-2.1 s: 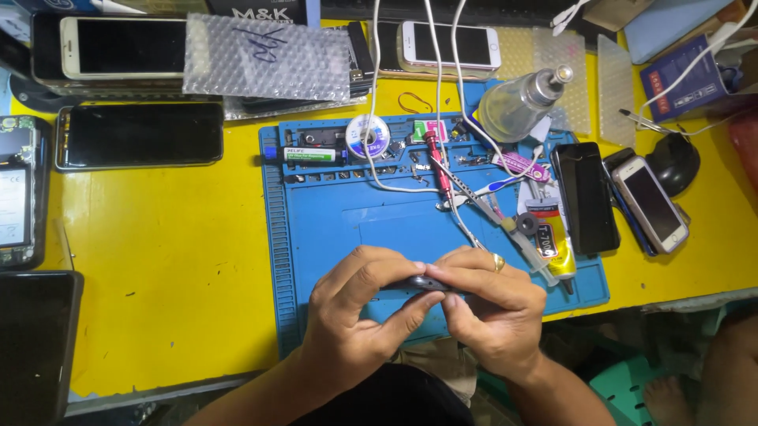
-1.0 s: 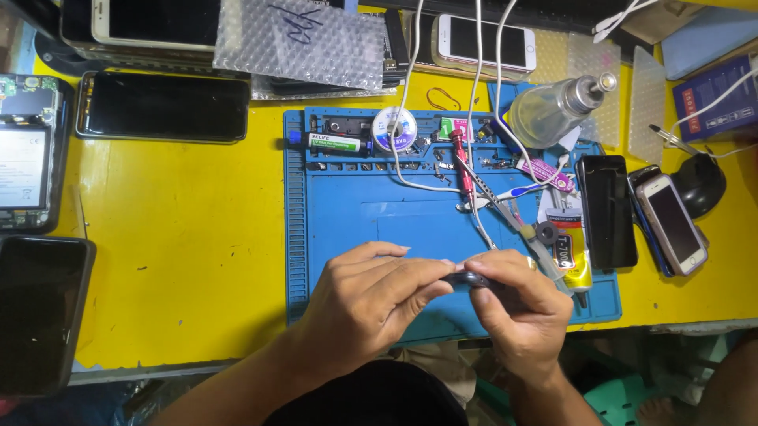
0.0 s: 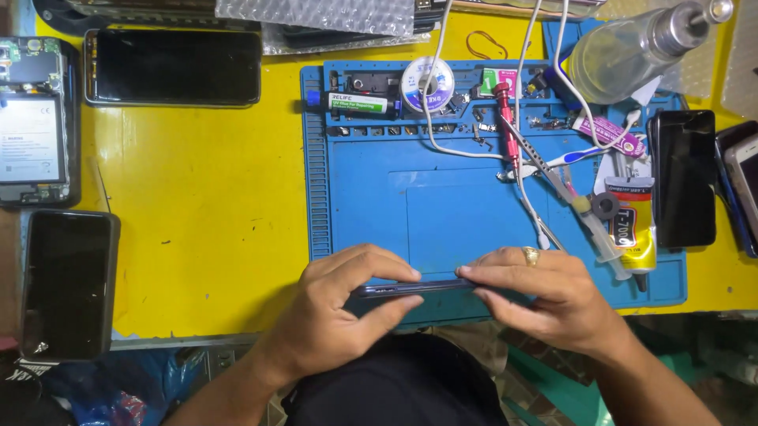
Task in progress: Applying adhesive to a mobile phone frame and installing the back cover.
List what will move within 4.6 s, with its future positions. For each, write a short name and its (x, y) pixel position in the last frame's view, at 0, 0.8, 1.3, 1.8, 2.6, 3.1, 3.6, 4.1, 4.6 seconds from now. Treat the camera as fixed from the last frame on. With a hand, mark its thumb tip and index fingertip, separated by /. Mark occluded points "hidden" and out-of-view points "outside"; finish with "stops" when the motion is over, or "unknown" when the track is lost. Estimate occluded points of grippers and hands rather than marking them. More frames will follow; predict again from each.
dark blue smartphone: (426, 286) (447, 273) (452, 288) (460, 307) (462, 305) (418, 283) (437, 265) (405, 257) (404, 247)
left hand: (421, 303)/(414, 280) (428, 290)/(432, 273) (442, 302)/(435, 288) (446, 315)/(450, 294) (432, 326)/(452, 293) (371, 246)/(441, 226) (394, 235)/(429, 201) (383, 243)/(379, 157) (380, 206)/(373, 151)
right hand: (478, 295)/(464, 270) (480, 285)/(461, 266) (476, 288)/(463, 271) (462, 303)/(453, 284) (449, 313)/(466, 290) (428, 315)/(447, 233) (439, 317)/(435, 210) (433, 252)/(399, 197) (426, 257)/(372, 217)

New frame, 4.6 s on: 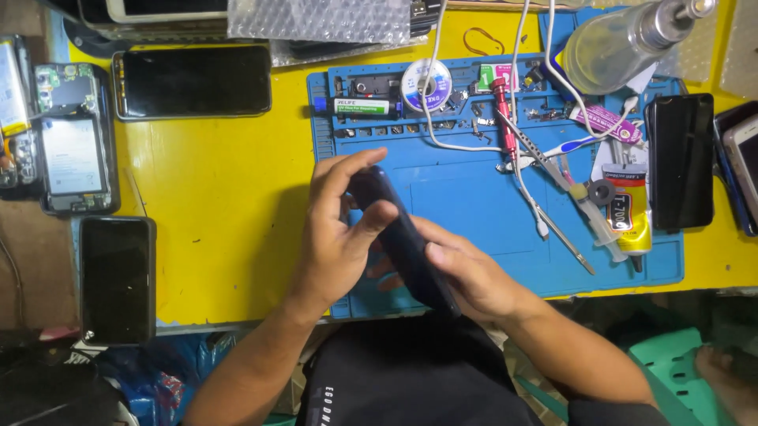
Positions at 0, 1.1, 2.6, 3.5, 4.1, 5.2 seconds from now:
dark blue smartphone: (405, 243) (423, 292) (395, 248) (395, 248) (399, 252) (443, 250)
yellow T-7000 glue tube: (628, 209) (628, 209) (402, 232) (377, 189) (529, 203) (578, 320)
small black glue cap: (636, 263) (636, 263) (459, 240) (481, 195) (494, 167) (494, 167)
left hand: (385, 204)/(377, 152) (357, 286)/(362, 253) (398, 242)/(390, 208) (371, 176)/(361, 184) (425, 285)/(405, 207) (470, 275)/(430, 214)
right hand: (428, 247)/(379, 211) (449, 292)/(442, 265) (467, 237)/(449, 241) (478, 197)/(472, 199) (504, 228)/(510, 206) (567, 321)/(563, 287)

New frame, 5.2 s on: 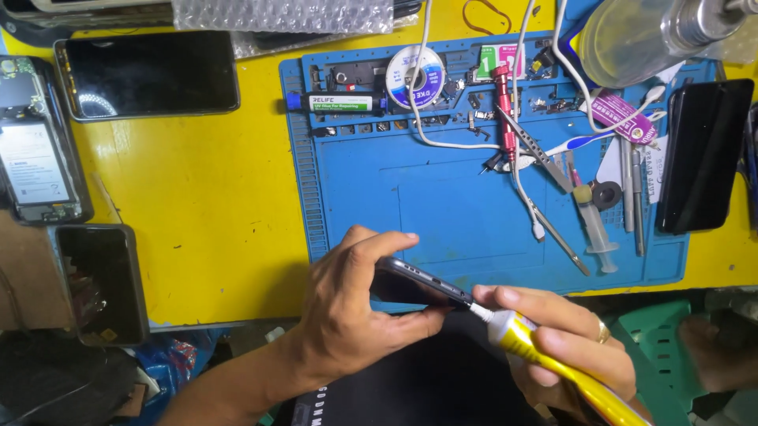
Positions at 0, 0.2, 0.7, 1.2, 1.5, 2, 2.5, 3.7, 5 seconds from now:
dark blue smartphone: (417, 288) (422, 284) (423, 277) (420, 277) (422, 280) (421, 286) (422, 291) (431, 304) (428, 311)
yellow T-7000 glue tube: (557, 361) (557, 363) (548, 353) (541, 351) (542, 351) (552, 358) (548, 360) (537, 366) (536, 387)
left hand: (451, 295)/(407, 238) (454, 286)/(410, 230) (472, 295)/(406, 214) (470, 292)/(409, 223) (460, 293)/(412, 231) (458, 298)/(419, 238) (461, 302)/(423, 241) (464, 311)/(446, 261) (437, 301)/(437, 270)
right hand: (543, 366)/(542, 333) (541, 363)/(544, 336) (528, 339)/(553, 338) (529, 349)/(554, 339) (540, 364)/(556, 338) (568, 362)/(532, 301) (568, 364)/(526, 306) (553, 366)/(511, 308) (548, 414)/(524, 369)

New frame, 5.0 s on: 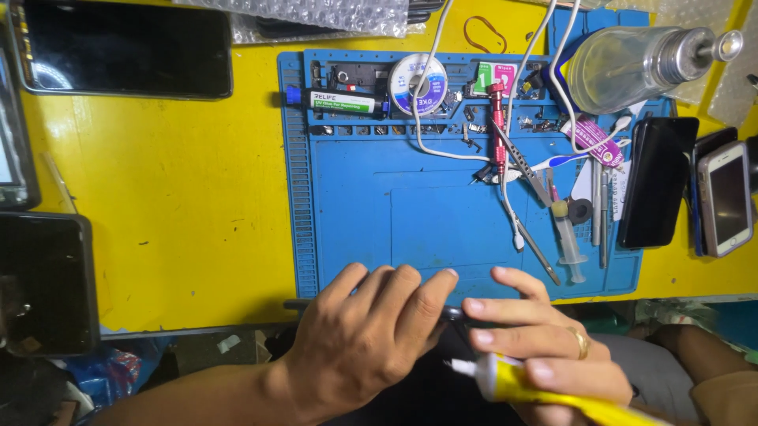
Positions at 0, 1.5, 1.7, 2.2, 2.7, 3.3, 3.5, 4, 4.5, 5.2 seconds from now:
dark blue smartphone: (445, 315) (418, 254) (432, 259) (506, 287) (506, 287) (506, 287) (506, 287) (506, 287) (506, 287) (436, 259)
yellow T-7000 glue tube: (551, 388) (572, 254) (484, 266) (365, 166) (422, 212) (437, 243) (435, 245) (437, 250) (432, 265) (497, 124)
small black glue cap: (482, 174) (482, 174) (482, 174) hidden hidden (502, 248) (501, 249) (501, 253) hidden hidden
left hand: (449, 305)/(447, 274) (418, 285)/(443, 209) (436, 308)/(441, 218) (404, 176)/(383, 152) (449, 225)/(436, 198) (460, 256)/(462, 226) (459, 257)/(462, 229) (456, 259)/(461, 231) (439, 279)/(444, 245) (413, 286)/(421, 207)
right hand: (562, 414)/(540, 371) (560, 252)/(548, 236) (472, 261)/(467, 247) (470, 177)/(488, 177) (478, 205)/(476, 175) (511, 250)/(517, 228) (509, 254)/(515, 230) (501, 261)/(513, 247) (468, 261)/(465, 271) (542, 187)/(532, 166)

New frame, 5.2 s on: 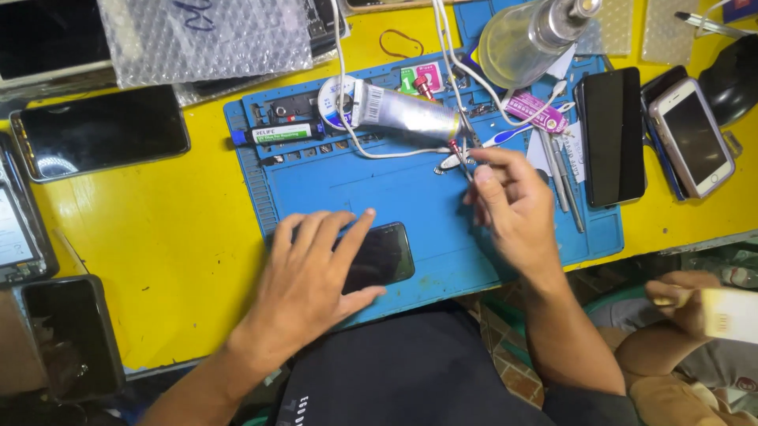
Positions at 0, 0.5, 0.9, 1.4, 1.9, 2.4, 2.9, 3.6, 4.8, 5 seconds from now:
dark blue smartphone: (370, 258) (374, 254) (356, 267) (353, 248) (359, 242) (362, 235) (294, 258) (293, 286) (232, 281) (223, 287)
left hand: (383, 287)/(369, 213) (390, 275)/(357, 207) (369, 296)/(347, 236) (368, 265)/(359, 234) (364, 262)/(359, 234) (311, 224)/(319, 197) (299, 215)/(325, 210) (321, 243)/(328, 232) (201, 191)/(252, 177) (195, 189)/(248, 182)
right hand: (480, 172)/(471, 154) (414, 279)/(417, 218) (377, 284)/(372, 255) (382, 266)/(376, 241) (385, 261)/(375, 242) (414, 231)/(408, 218) (404, 269)/(378, 256) (386, 276)/(370, 261) (377, 247)/(352, 216) (369, 258)/(347, 237)

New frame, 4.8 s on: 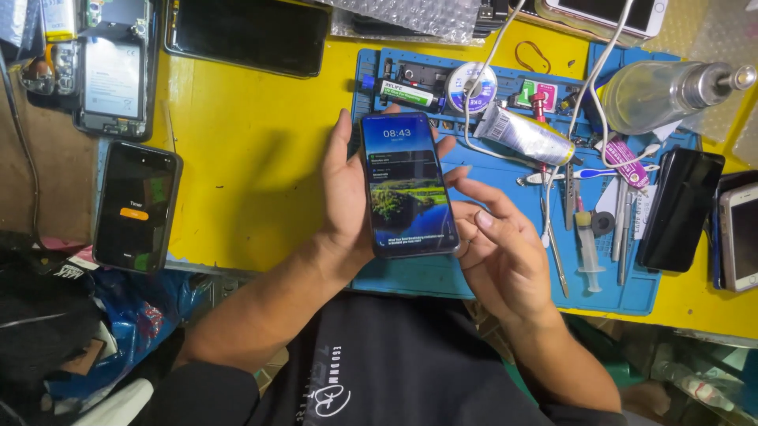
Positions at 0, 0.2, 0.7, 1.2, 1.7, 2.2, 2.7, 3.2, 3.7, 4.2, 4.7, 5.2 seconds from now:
dark blue smartphone: (409, 183) (402, 182) (403, 184) (398, 211) (409, 221) (424, 234) (432, 239) (434, 221) (447, 230) (466, 278) stops
left hand: (347, 110)/(398, 115) (342, 107)/(394, 117) (349, 118)/(408, 122) (357, 156)/(435, 163) (374, 173)/(435, 159) (392, 187)/(451, 172) (401, 191)/(464, 185) (419, 179)/(448, 162) (448, 208)/(449, 205) (459, 310)/(463, 276) (470, 319)/(462, 303) (473, 318)/(464, 301)
right hand: (481, 218)/(462, 185) (486, 221)/(464, 197) (457, 313)/(367, 296) (426, 286)/(401, 274) (474, 220)/(465, 206) (470, 247)/(426, 244) (463, 249)/(428, 260) (465, 239)/(435, 235) (485, 283)/(485, 269) (589, 344)/(592, 340) (541, 312)/(552, 291) (544, 308)/(548, 310)

